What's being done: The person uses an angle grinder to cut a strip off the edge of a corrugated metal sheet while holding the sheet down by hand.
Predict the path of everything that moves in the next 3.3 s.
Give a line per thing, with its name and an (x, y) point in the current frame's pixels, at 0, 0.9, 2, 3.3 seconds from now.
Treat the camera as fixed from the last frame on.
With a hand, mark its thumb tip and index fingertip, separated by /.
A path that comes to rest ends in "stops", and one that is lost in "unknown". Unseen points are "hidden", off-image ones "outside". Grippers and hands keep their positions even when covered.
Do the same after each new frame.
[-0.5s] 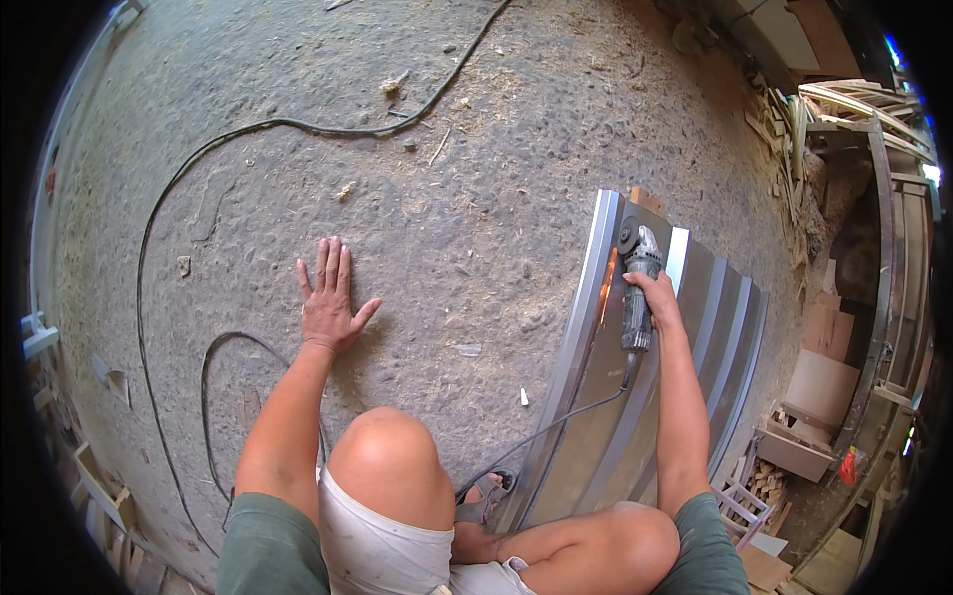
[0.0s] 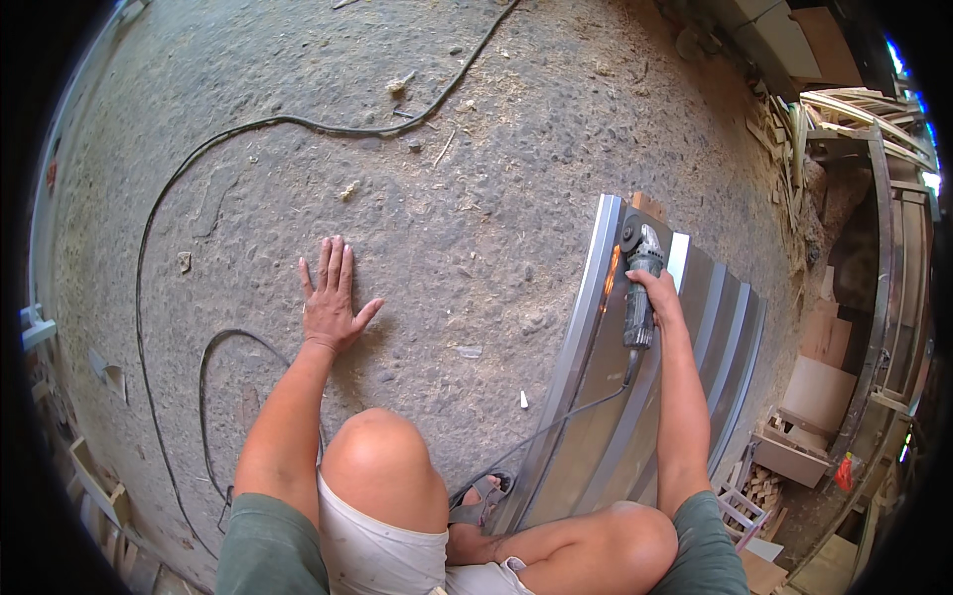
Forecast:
grey corded angle grinder: (640, 283) (644, 268) (646, 259) (664, 447)
right hand: (632, 273)/(638, 271) (635, 260)/(640, 261) (637, 251)/(643, 250) (678, 437)/(655, 436)

